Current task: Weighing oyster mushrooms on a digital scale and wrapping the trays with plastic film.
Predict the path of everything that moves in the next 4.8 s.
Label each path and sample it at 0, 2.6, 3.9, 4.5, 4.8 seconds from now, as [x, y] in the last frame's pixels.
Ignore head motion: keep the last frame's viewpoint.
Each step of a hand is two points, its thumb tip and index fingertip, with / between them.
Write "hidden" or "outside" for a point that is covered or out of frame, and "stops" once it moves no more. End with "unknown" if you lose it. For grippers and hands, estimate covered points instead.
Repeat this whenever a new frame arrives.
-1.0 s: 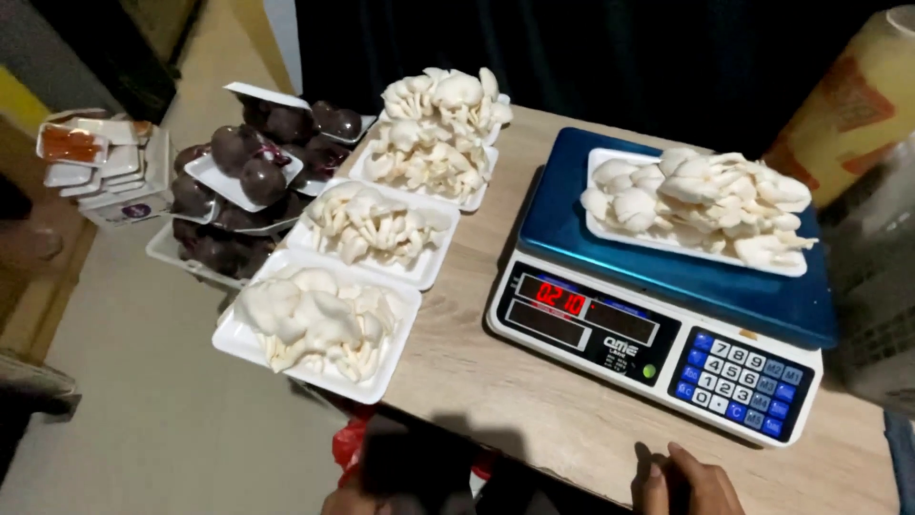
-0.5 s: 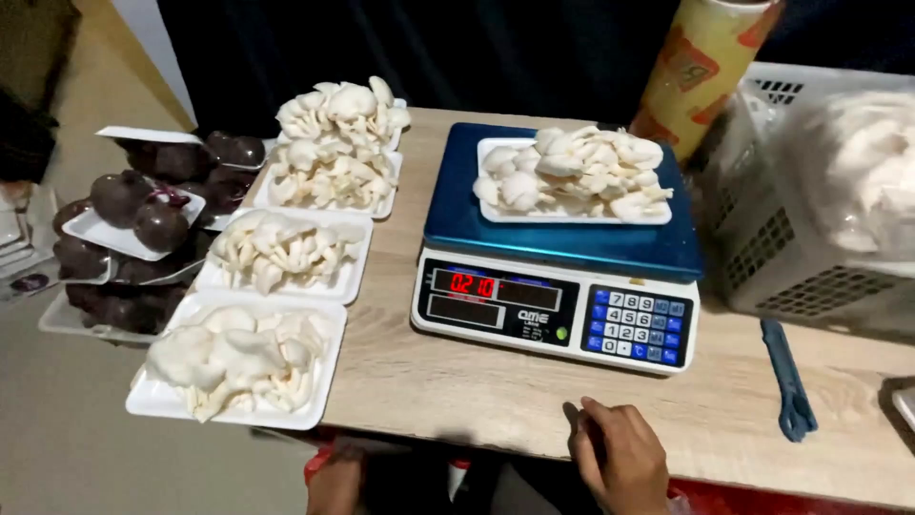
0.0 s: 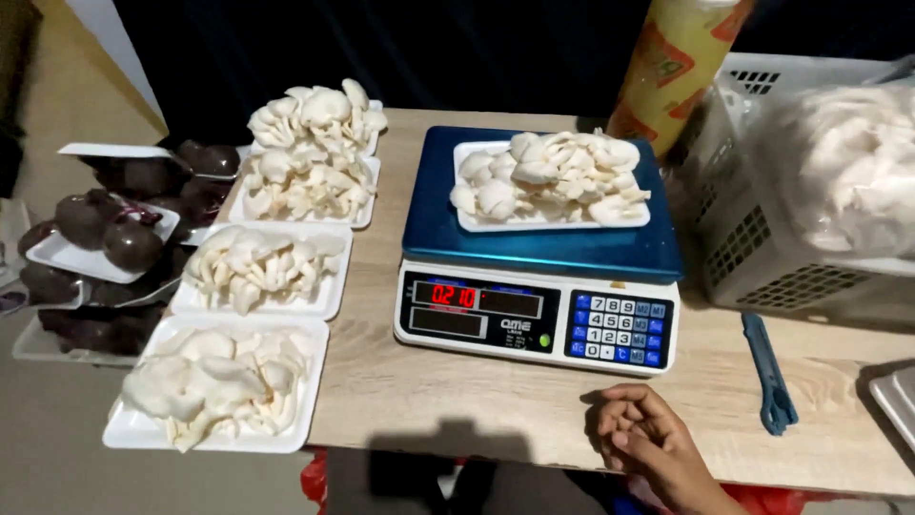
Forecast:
yellow plastic film roll: [675, 72] [624, 416] [523, 430] [525, 428] [523, 422]
digital scale with blue platform: [540, 257] [540, 257] [547, 251] [526, 191] [515, 213]
right hand: [614, 430]/[606, 395] [741, 420]/[758, 400] [611, 373]/[657, 338] [581, 291]/[631, 263] [611, 296]/[627, 280]

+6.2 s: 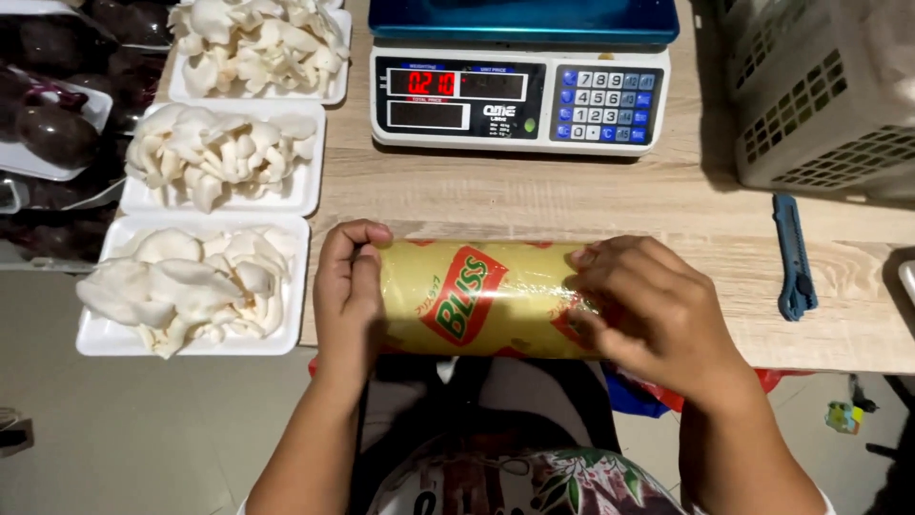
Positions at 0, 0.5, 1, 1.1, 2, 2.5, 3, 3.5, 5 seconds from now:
yellow plastic film roll: [515, 299] [516, 299] [513, 303] [513, 305] [530, 300] [527, 300] [526, 300] [522, 293] [527, 315]
left hand: [366, 252]/[385, 241] [367, 251]/[386, 242] [388, 253]/[402, 231] [447, 266]/[445, 228] [524, 252]/[503, 263] [473, 246]/[458, 253] [487, 254]/[456, 259] [469, 261]/[433, 246] [566, 291]/[555, 287]
right hand: [576, 299]/[581, 285] [587, 282]/[581, 273] [572, 306]/[581, 299] [583, 297]/[588, 298] [707, 216]/[705, 229] [721, 199]/[719, 214] [713, 192]/[717, 207] [717, 186]/[713, 193] [674, 73]/[681, 94]

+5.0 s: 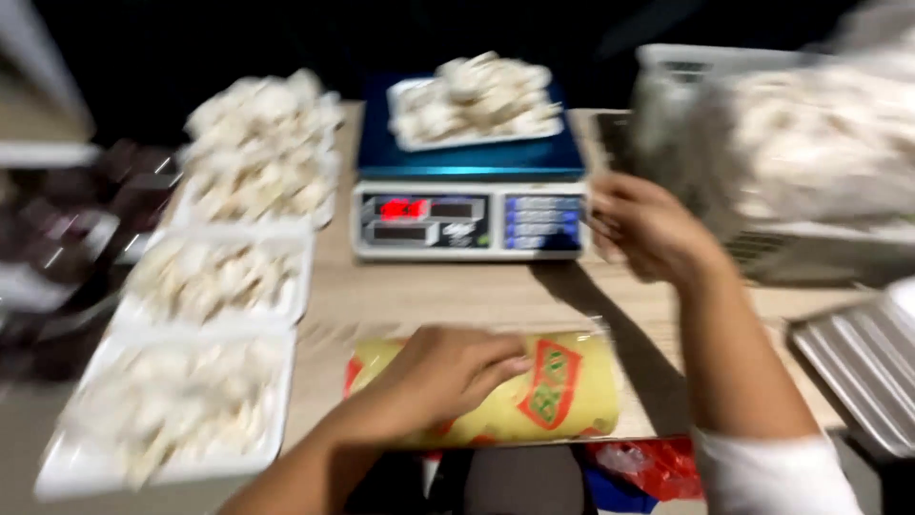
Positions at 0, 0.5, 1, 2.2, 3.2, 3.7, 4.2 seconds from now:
yellow plastic film roll: [493, 393] [480, 398] [480, 396] [512, 395] [519, 399] [524, 401] [526, 402]
white foam tray of oyster mushrooms: [475, 103] [466, 107] [499, 123] [528, 135] [534, 133] stops
left hand: [524, 369]/[515, 367] [508, 376]/[499, 389] [517, 367]/[509, 383] [515, 374]/[501, 384] [513, 378]/[496, 385] [513, 381]/[500, 385] [513, 381]/[504, 386]
right hand: [583, 197]/[592, 211] [547, 133]/[538, 141] [572, 158]/[570, 157] [603, 163]/[588, 160] [606, 164]/[593, 159] [608, 165]/[596, 160] [610, 166]/[601, 163]

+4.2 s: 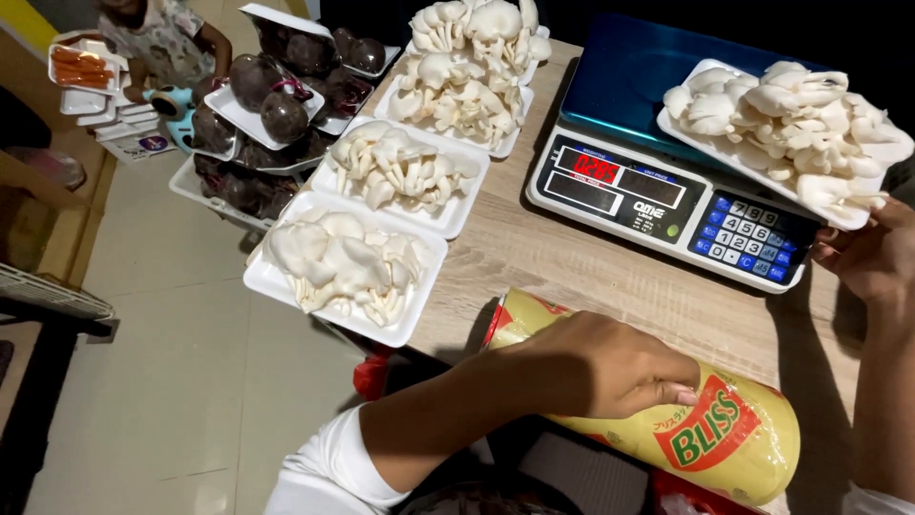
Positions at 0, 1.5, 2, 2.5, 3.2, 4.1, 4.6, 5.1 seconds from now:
yellow plastic film roll: [643, 418] [596, 383] [596, 383] [596, 383] [622, 382] [610, 382] [614, 379] [620, 372]
white foam tray of oyster mushrooms: [786, 136] [757, 109] [757, 109] [757, 109] [757, 109] [768, 131] [783, 140] [701, 197]

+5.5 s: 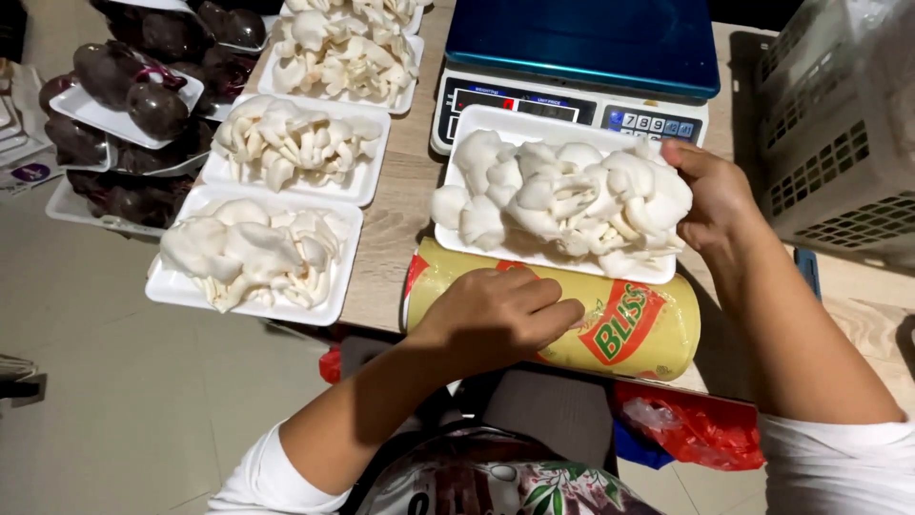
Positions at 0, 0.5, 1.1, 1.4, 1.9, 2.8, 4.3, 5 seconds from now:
yellow plastic film roll: [558, 315] [560, 323] [561, 327] [559, 327] [568, 326] [574, 309] [585, 325] [585, 325]
white foam tray of oyster mushrooms: [562, 196] [558, 205] [552, 209] [556, 208] [589, 215] [557, 214] [609, 284] [540, 240]
left hand: [548, 298]/[552, 319] [567, 306]/[546, 316] [567, 309]/[551, 320] [563, 307]/[554, 319] [550, 282]/[552, 316] [661, 396]/[625, 375] [794, 60]/[663, 91] [719, 26]/[696, 35]
right hand: [662, 149]/[659, 146] [653, 155]/[643, 148] [651, 154]/[644, 156] [659, 157]/[651, 156] [694, 166]/[674, 158] [668, 159]/[665, 154] [631, 162]/[617, 156] [680, 178]/[657, 166]

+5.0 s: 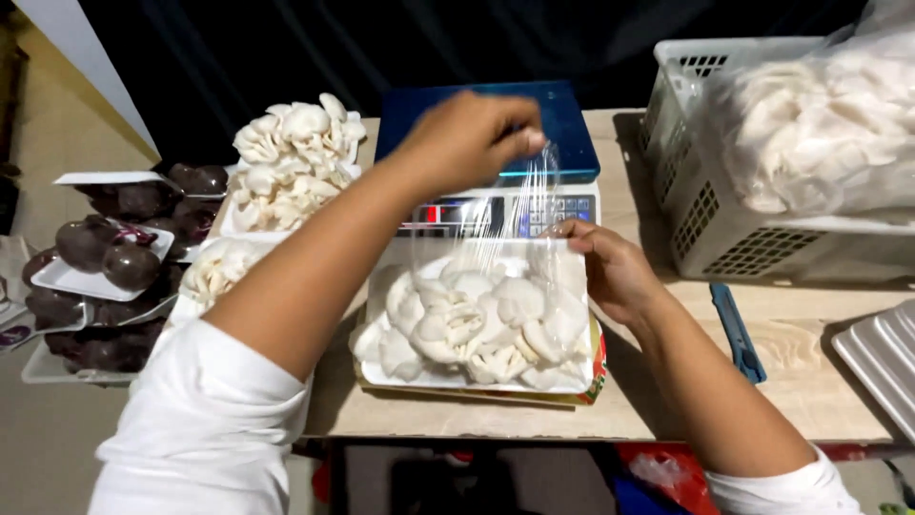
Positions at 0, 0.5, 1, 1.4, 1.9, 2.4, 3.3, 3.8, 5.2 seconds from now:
left hand: [543, 142]/[532, 149] [511, 190]/[512, 212] [514, 189]/[516, 209] [515, 185]/[517, 207] [515, 183]/[516, 205] [514, 182]/[516, 202] [517, 182]/[519, 203] [517, 186]/[519, 206] [434, 238]/[429, 225]
right hand: [574, 246]/[554, 239] [576, 239]/[547, 232] [558, 230]/[554, 246] [573, 232]/[572, 239] [562, 241]/[561, 251] [612, 204]/[602, 206] [636, 163]/[623, 169] [582, 163]/[582, 180] [541, 216]/[548, 232]

